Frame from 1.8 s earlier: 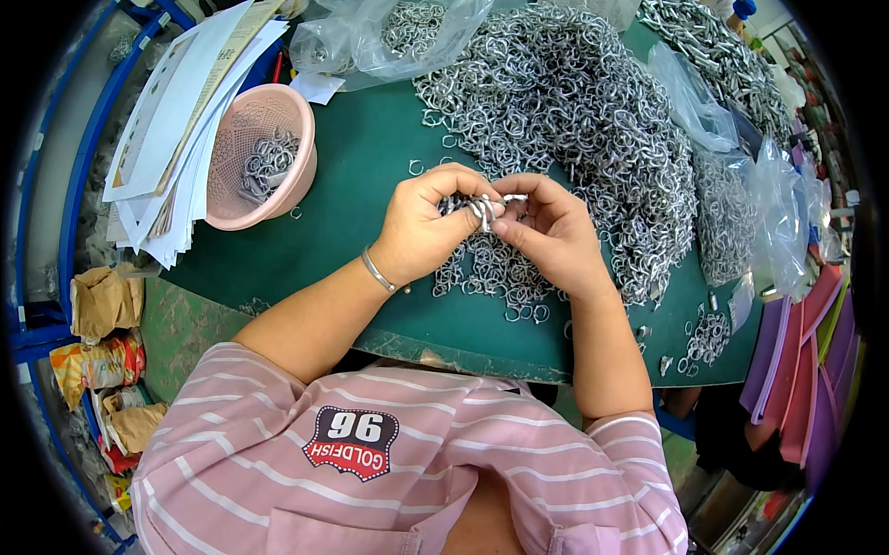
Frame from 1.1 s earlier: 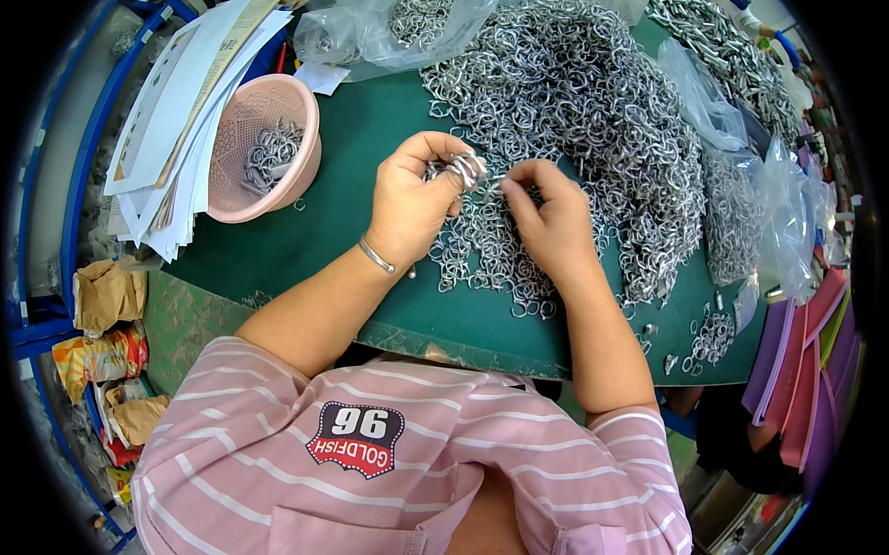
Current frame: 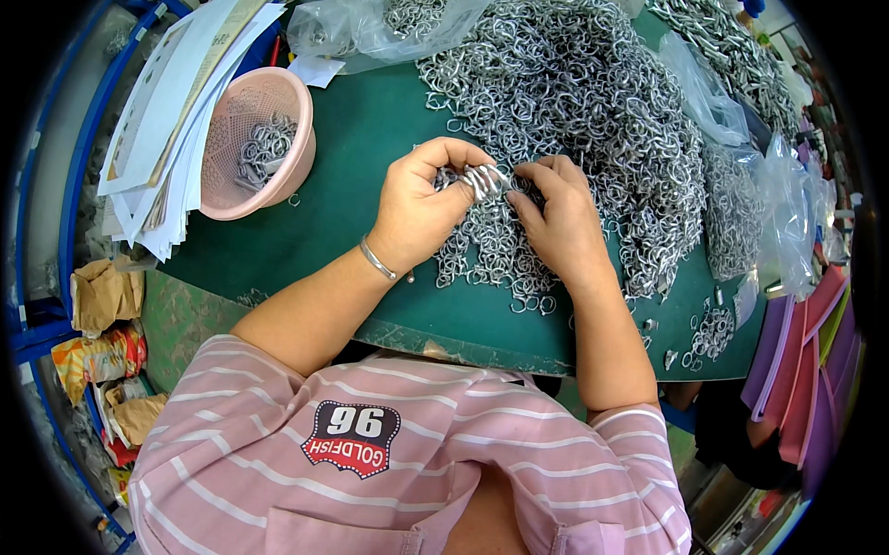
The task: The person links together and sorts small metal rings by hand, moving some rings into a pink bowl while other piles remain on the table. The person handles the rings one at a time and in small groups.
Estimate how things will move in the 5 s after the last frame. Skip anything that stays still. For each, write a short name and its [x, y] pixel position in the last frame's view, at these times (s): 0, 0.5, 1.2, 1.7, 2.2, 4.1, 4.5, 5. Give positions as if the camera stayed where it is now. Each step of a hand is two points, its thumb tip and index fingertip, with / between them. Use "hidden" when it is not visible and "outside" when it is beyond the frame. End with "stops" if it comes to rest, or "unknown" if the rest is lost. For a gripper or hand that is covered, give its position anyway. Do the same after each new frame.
bunch of silver metal rings: [479, 182] [477, 192] [476, 182] [483, 219] [489, 220] hidden hidden hidden
left hand: [485, 179]/[488, 165] [479, 186]/[489, 171] [483, 182]/[490, 164] [479, 209]/[499, 188] [487, 221]/[512, 197] [486, 202]/[495, 150] [502, 261]/[518, 239] [508, 232]/[525, 201]
right hand: [519, 193]/[523, 171] [531, 178]/[530, 173] [544, 180]/[532, 173] [504, 171]/[477, 163] [516, 172]/[495, 169] [832, 217]/[825, 216] [563, 274]/[565, 257] [578, 323]/[589, 300]

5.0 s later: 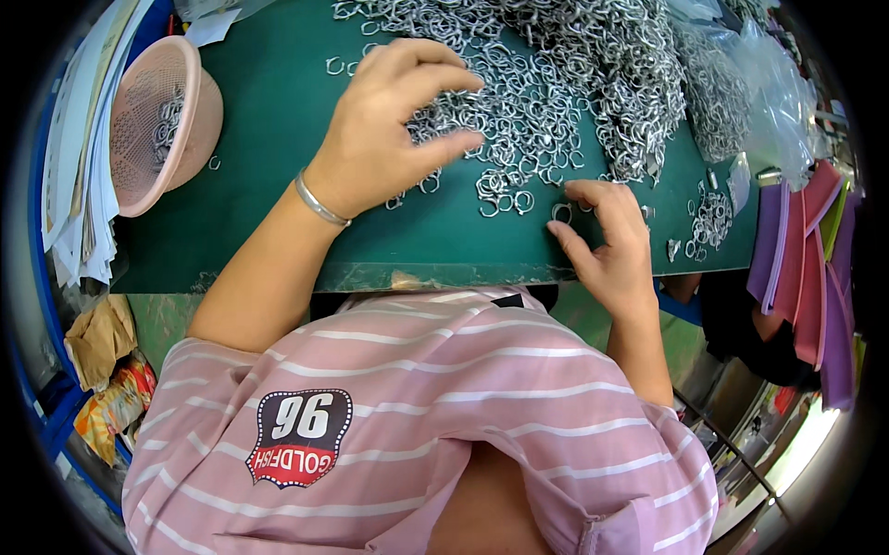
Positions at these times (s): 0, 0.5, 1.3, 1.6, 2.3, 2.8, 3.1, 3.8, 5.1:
small silver metal ring: hidden hidden hidden [511, 209] [505, 173] [503, 175] [504, 178] [499, 159] [497, 164]
small silver metal ring: hidden hidden hidden hidden [531, 174] [536, 171] [532, 172] [520, 175] [515, 209]
left hand: [459, 127]/[470, 85] [454, 154]/[473, 123] [474, 161]/[490, 152] [494, 208]/[505, 191] [490, 177]/[494, 165] [487, 173]/[495, 153] [487, 177]/[493, 164] [492, 159]/[498, 141] [489, 173]/[492, 144]
right hand: [565, 221]/[574, 192] [609, 219]/[617, 201] [553, 211]/[558, 201] [532, 214]/[543, 203] [544, 180]/[548, 173] [543, 173]/[540, 164] [538, 171]/[533, 154] [511, 183]/[521, 155] [518, 202]/[529, 195]

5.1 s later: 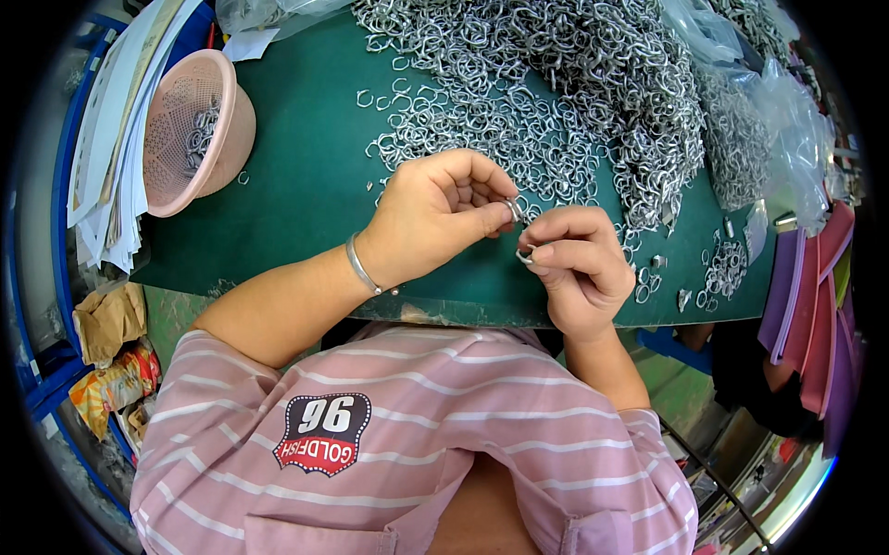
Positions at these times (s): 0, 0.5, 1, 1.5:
small silver metal ring: [513, 210] [516, 224] [520, 230] [483, 173]
small silver metal ring: [525, 255] [531, 229] [536, 225] hidden
left hand: [505, 217]/[510, 190] [503, 221]/[510, 190] [505, 220]/[517, 187] [481, 174]/[496, 164]
right hand: [529, 248]/[539, 242] [527, 236]/[543, 225] [532, 236]/[549, 228] [542, 222]/[549, 207]

